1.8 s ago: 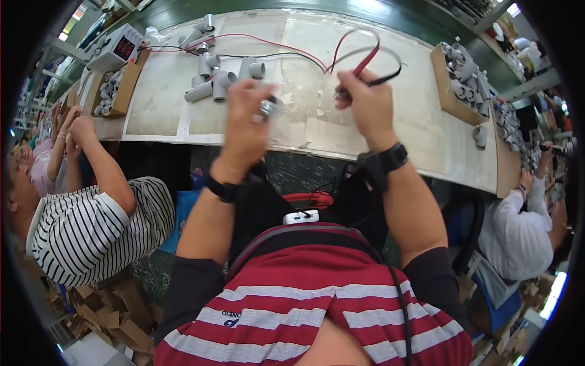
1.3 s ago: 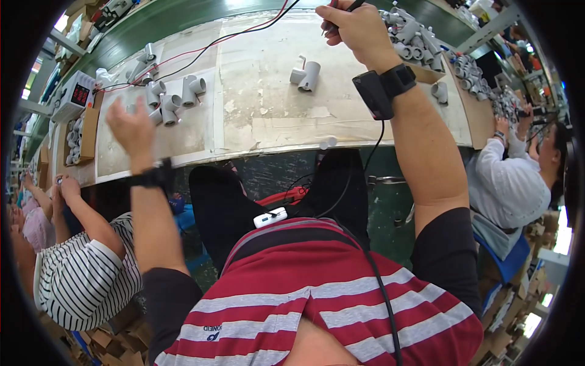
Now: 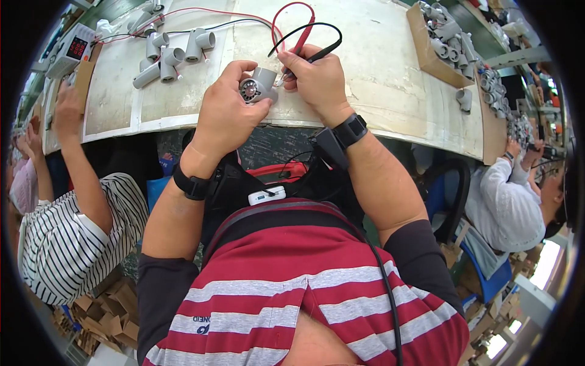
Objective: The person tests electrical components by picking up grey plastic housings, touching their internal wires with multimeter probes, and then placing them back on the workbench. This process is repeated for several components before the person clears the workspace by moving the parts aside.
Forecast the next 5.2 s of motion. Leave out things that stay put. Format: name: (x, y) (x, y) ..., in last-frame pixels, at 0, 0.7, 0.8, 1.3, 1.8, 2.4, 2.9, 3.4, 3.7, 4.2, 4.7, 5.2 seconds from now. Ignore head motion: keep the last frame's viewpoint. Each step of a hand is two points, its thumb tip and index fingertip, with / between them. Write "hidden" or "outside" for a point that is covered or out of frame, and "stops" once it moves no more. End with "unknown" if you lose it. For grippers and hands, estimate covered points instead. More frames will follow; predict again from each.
red and black test probes: (300, 57) (295, 55) (280, 61) (291, 59) (306, 55) (309, 56) (316, 45) (325, 52) (371, 68) (329, 60) (356, 73) (359, 76)
grey plastic housing: (258, 87) (260, 83) (246, 91) (260, 93) (280, 85) (248, 85) (117, 84) (125, 69) (125, 69) (125, 69) (125, 69) hidden
grey plastic housing: hidden hidden hidden hidden hidden (469, 104) (469, 104) (469, 104) (475, 108) (458, 117) (463, 115) (462, 111)
left hand: (267, 100)/(254, 67) (260, 98)/(255, 65) (253, 103)/(248, 71) (259, 107)/(257, 76) (274, 101)/(279, 72) (250, 96)/(240, 67) (105, 84)/(102, 86) (437, 160)/(462, 139) (465, 132)/(474, 117) (456, 123)/(463, 110) (447, 145)/(468, 116) (459, 135)/(464, 115)
right hand: (282, 53)/(283, 61) (280, 58)/(279, 60) (272, 64)/(273, 64) (276, 60)/(279, 65) (284, 59)/(285, 60) (292, 53)/(291, 58) (297, 39)/(294, 49) (317, 57)/(319, 60) (363, 83)/(354, 79) (351, 80)/(342, 73) (346, 76)/(350, 81) (349, 79)/(350, 82)

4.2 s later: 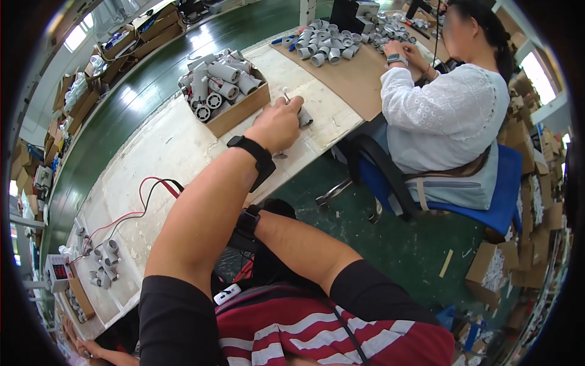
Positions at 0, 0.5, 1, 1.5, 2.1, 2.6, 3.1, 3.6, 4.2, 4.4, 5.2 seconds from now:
red and black test probes: (178, 192) (185, 195) (188, 197) (194, 190) (172, 168) (178, 177) (134, 143) (135, 210) (136, 223) stops
grey plastic housing: hidden hidden hidden hidden (142, 226) (134, 232) (132, 247) (136, 259) stops
grey plastic housing: (302, 116) (298, 114) (295, 111) (305, 110) (152, 216) (153, 189) stops
left hand: (301, 127)/(299, 106) (309, 157)/(301, 109) (310, 135)/(298, 112) (305, 145)/(305, 115) (151, 239)/(139, 213) (149, 238)/(126, 224) (141, 248)/(122, 240) (140, 258)/(126, 250) (137, 255)/(136, 245) (138, 254)/(136, 244) (140, 255)/(131, 244)
right hand: (205, 187)/(195, 191) (180, 207)/(190, 202) (181, 209)/(189, 205) (186, 201)/(191, 198) (165, 182)/(172, 187) (169, 185)/(178, 187) (126, 148)/(133, 157) (127, 215)/(133, 217) (129, 230)/(136, 230) stops

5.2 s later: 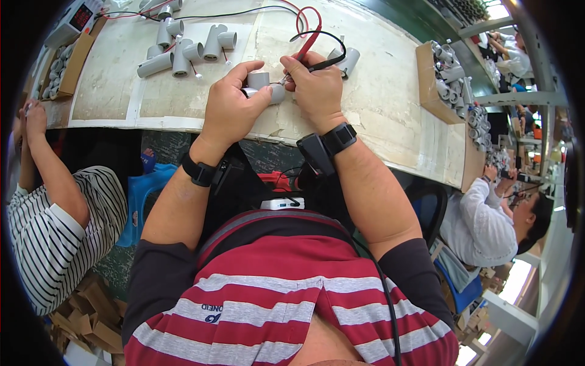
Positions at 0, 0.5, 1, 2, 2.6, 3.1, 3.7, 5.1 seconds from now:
red and black test probes: (303, 63) (303, 63) (303, 63) (309, 38) (373, 34) (353, 56) (329, 65) (334, 68)
grey plastic housing: (265, 90) (261, 87) (259, 86) (250, 73) (172, 65) stops
grey plastic housing: (346, 61) (346, 61) (346, 61) (346, 61) (333, 70) (303, 84) (291, 98) (291, 85)
left hand: (268, 88)/(261, 65) (266, 93)/(243, 53) (266, 97)/(255, 59) (251, 78)/(246, 59) (328, 78)/(324, 50) (298, 97)/(296, 63) (288, 109)/(285, 76) (293, 100)/(284, 58)
right hand: (283, 60)/(285, 64) (283, 60)/(285, 65) (284, 60)/(286, 65) (293, 35)/(297, 43) (357, 25)/(355, 36) (341, 44)/(335, 50) (313, 58)/(311, 66) (318, 61)/(317, 66)

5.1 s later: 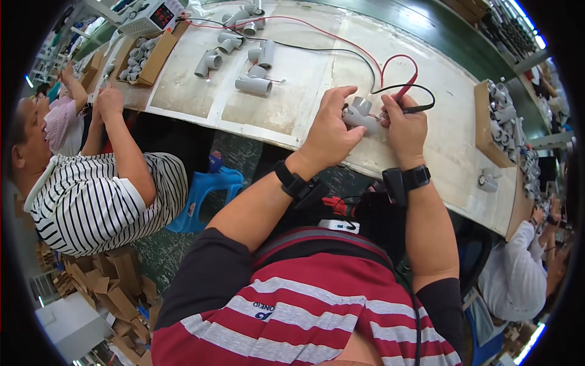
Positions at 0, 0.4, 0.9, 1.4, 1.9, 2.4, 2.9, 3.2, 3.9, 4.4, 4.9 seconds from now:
red and black test probes: (399, 104) (396, 103) (415, 106) (415, 100) (397, 91) (403, 96) (389, 103) (375, 100) stops
grey plastic housing: (360, 115) (366, 113) (288, 84) (247, 64) stops
grey plastic housing: (488, 181) (488, 181) (488, 181) (488, 181) (488, 181) (436, 170) (336, 122) (340, 122) stops
left hand: (361, 130)/(356, 90) (369, 124)/(358, 83) (295, 93)/(295, 62) (401, 141)/(424, 111) (480, 181)/(486, 177) (424, 179)/(444, 137) (344, 133)/(343, 98) (349, 135)/(347, 100) (347, 136)/(344, 99) (352, 138)/(351, 97) (350, 136)/(351, 97)
right hand: (385, 96)/(384, 100) (383, 95)/(383, 101) (407, 95)/(402, 99) (407, 92)/(403, 97) (390, 90)/(392, 92) (396, 94)/(396, 100) (379, 92)/(374, 99) (362, 92)/(360, 99) stops

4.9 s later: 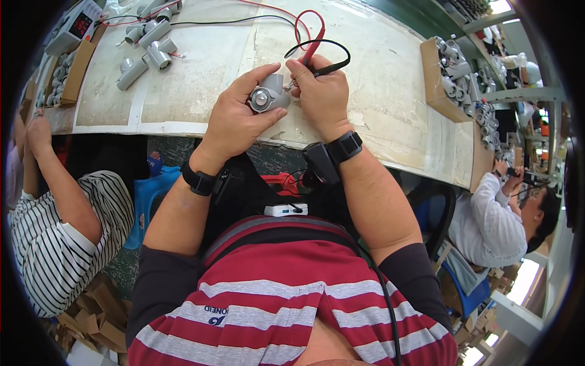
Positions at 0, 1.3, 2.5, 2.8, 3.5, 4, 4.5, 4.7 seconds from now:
red and black test probes: (307, 67) (336, 62) (349, 67) (349, 71) (311, 69) (307, 69) (306, 68) (311, 67)
grey plastic housing: (269, 95) (209, 58) (163, 48) stops
grey plastic housing: hidden (454, 139) (443, 119) (372, 111) (264, 95) (267, 94) (270, 96) (273, 97)
left hand: (281, 112)/(276, 69) (218, 62)/(199, 48) (437, 138)/(441, 124) (369, 130)/(381, 89) (279, 104)/(262, 72) (281, 106)/(264, 73) (281, 110)/(270, 72) (276, 109)/(271, 70)
right hand: (288, 64)/(290, 69) (321, 52)/(318, 59) (328, 62)/(330, 66) (335, 63)/(334, 68) (293, 61)/(292, 69) stops

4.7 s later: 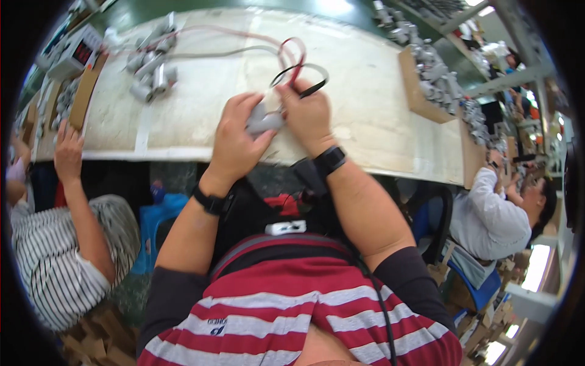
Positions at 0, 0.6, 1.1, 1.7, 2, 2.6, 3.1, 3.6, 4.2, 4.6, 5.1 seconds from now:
red and black test probes: (295, 90) (290, 93) (290, 92) (325, 71) (383, 97) (379, 99) stops
grey plastic housing: (264, 120) (256, 125) (259, 121) (209, 104) (195, 99) (177, 110) hidden hidden hidden hidden hidden
bunch of grey plastic housings: hidden (425, 20) (425, 20) (425, 20) (425, 20) (425, 20) outside outside (294, 10) (289, 81) (269, 120)
bunch of grey plastic housings: hidden (412, 7) (412, 7) (412, 7) (412, 7) (412, 7) outside outside outside outside (293, 38)
left hand: (268, 131)/(260, 96) (269, 135)/(261, 104) (275, 131)/(267, 110) (222, 113)/(218, 98) (201, 101)/(197, 85) (282, 12)/outside (289, 8)/outside (280, 5)/outside (279, 15)/outside (285, 27)/(291, 2) (288, 62)/(310, 39)
right hand: (276, 88)/(278, 95) (273, 89)/(275, 95) (274, 90)/(276, 94) (303, 70)/(301, 79) (366, 96)/(369, 104) (373, 32)/(380, 18) (318, 14)/outside (294, 5)/outside (306, 32)/(286, 7) (302, 101)/(275, 71) outside

